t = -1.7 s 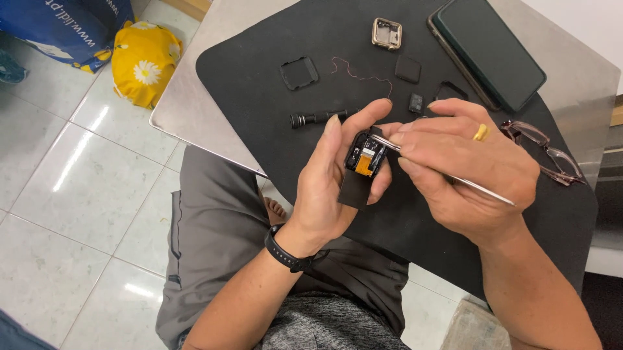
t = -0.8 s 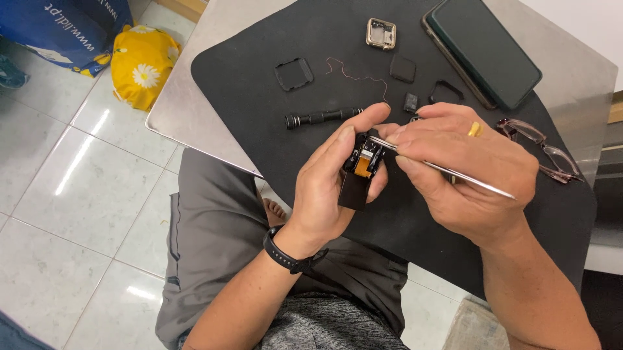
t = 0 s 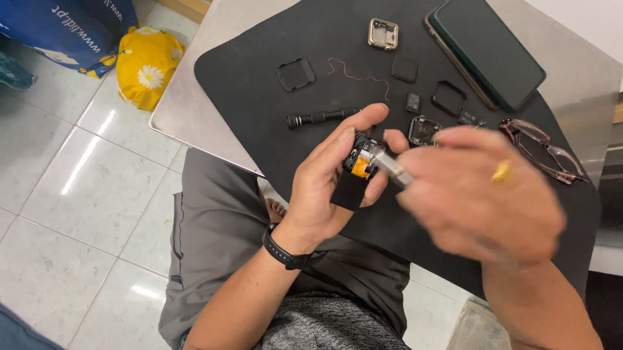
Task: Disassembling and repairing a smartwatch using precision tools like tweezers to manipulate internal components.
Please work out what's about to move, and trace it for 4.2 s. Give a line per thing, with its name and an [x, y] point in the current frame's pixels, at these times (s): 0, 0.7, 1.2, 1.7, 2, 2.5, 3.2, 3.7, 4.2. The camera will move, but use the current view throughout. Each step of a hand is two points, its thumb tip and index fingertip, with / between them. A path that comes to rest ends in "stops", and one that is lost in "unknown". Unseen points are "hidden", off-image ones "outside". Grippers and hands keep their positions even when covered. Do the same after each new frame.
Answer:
curved metal tweezers: [433, 201] [473, 182] [459, 170] [457, 166] [456, 166] [457, 160] [456, 158] [471, 150] [478, 154]
right hand: [429, 217]/[411, 198] [430, 158]/[422, 160] [413, 150]/[417, 149] [413, 149]/[418, 146] [412, 149]/[419, 149] [417, 145]/[418, 146] [414, 142]/[412, 141] [430, 134]/[428, 129] [442, 140]/[429, 142]

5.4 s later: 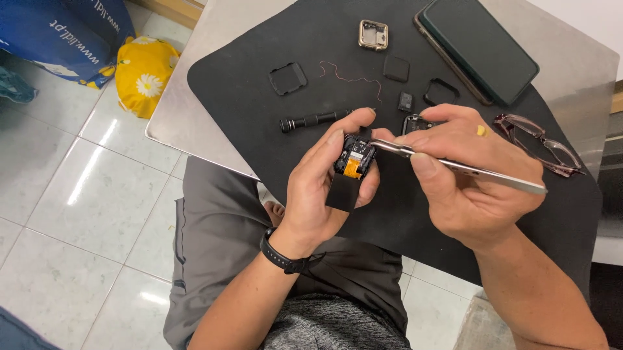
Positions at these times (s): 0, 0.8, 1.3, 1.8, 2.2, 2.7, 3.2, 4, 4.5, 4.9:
curved metal tweezers: [458, 166] [460, 170] [459, 173] [453, 170] [456, 171] [465, 171] [464, 176] [457, 176] [455, 176] [460, 180]

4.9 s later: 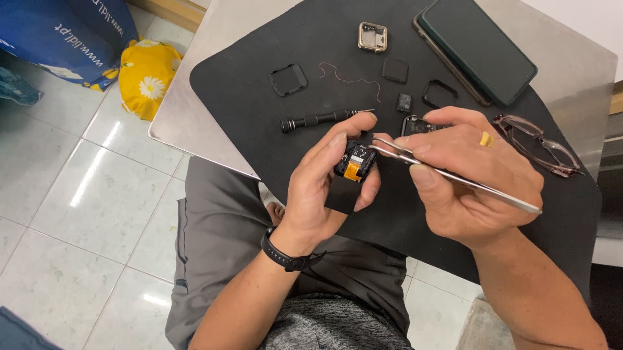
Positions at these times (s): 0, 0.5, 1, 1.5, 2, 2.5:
left hand: [342, 137]/[375, 117] [342, 140]/[374, 118] [343, 142]/[372, 120] [343, 141]/[373, 120] [341, 139]/[369, 119] [334, 127]/[371, 113]

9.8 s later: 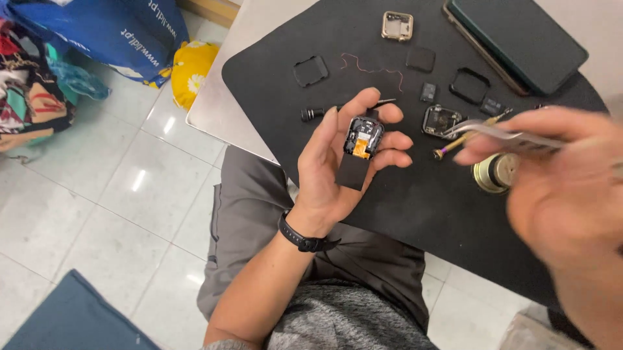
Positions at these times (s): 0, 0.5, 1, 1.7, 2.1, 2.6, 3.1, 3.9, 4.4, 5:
black smartwatch: [363, 139] [366, 148] [368, 148] [369, 144] [374, 143] [373, 142] [372, 146] [375, 143] [371, 143] [379, 150]
curved metal tweezers: [511, 137] [504, 186] [423, 242] [427, 236] [455, 217] [429, 236] [432, 218] [460, 184] [477, 169] [426, 164]
left hand: [334, 111]/[379, 95] [337, 122]/[383, 103] [346, 121]/[383, 103] [343, 118]/[384, 101] [349, 116]/[392, 100] [346, 113]/[392, 101] [356, 117]/[396, 105] [357, 118]/[393, 101] [354, 120]/[389, 100] [371, 139]/[377, 104]
right hand: [580, 160]/[516, 120] [463, 181]/[469, 158] [398, 233]/[390, 227] [398, 226]/[393, 217] [420, 210]/[430, 197] [396, 227]/[396, 219] [403, 211]/[403, 199] [433, 178]/[430, 160] [452, 174]/[428, 173] [388, 172]/[391, 129]

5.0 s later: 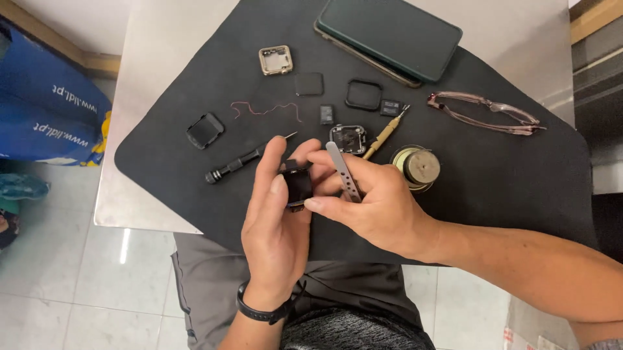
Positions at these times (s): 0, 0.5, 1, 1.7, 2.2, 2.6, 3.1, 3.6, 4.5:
black smartwatch: [296, 186] [324, 170] [322, 179] [325, 185] [318, 217] [316, 211] [320, 203] [319, 189] [316, 183]
curved metal tweezers: [349, 185] [372, 167] [370, 173] [365, 170] [350, 200] [349, 196] [345, 185] [350, 177] [350, 177]
black square watch cover: [204, 130] [204, 130] [204, 130] [204, 130] [204, 130] [204, 130] [204, 130] [204, 130] [303, 195]
left hand: [277, 183]/[281, 139] [316, 185]/[307, 147] [310, 188]/[307, 159] [311, 190]/[310, 164] [304, 221]/[304, 202] [300, 217]/[303, 200] [270, 200]/[272, 189] [213, 122]/[212, 112] [302, 196]/[294, 171]
right hand: [312, 205]/[305, 158] [338, 182]/[339, 161] [336, 192]/[335, 164] [339, 179]/[337, 179] [331, 216]/[338, 215] [328, 212]/[335, 209] [326, 203]/[321, 193] [327, 188]/[320, 177] [325, 191]/[319, 167]

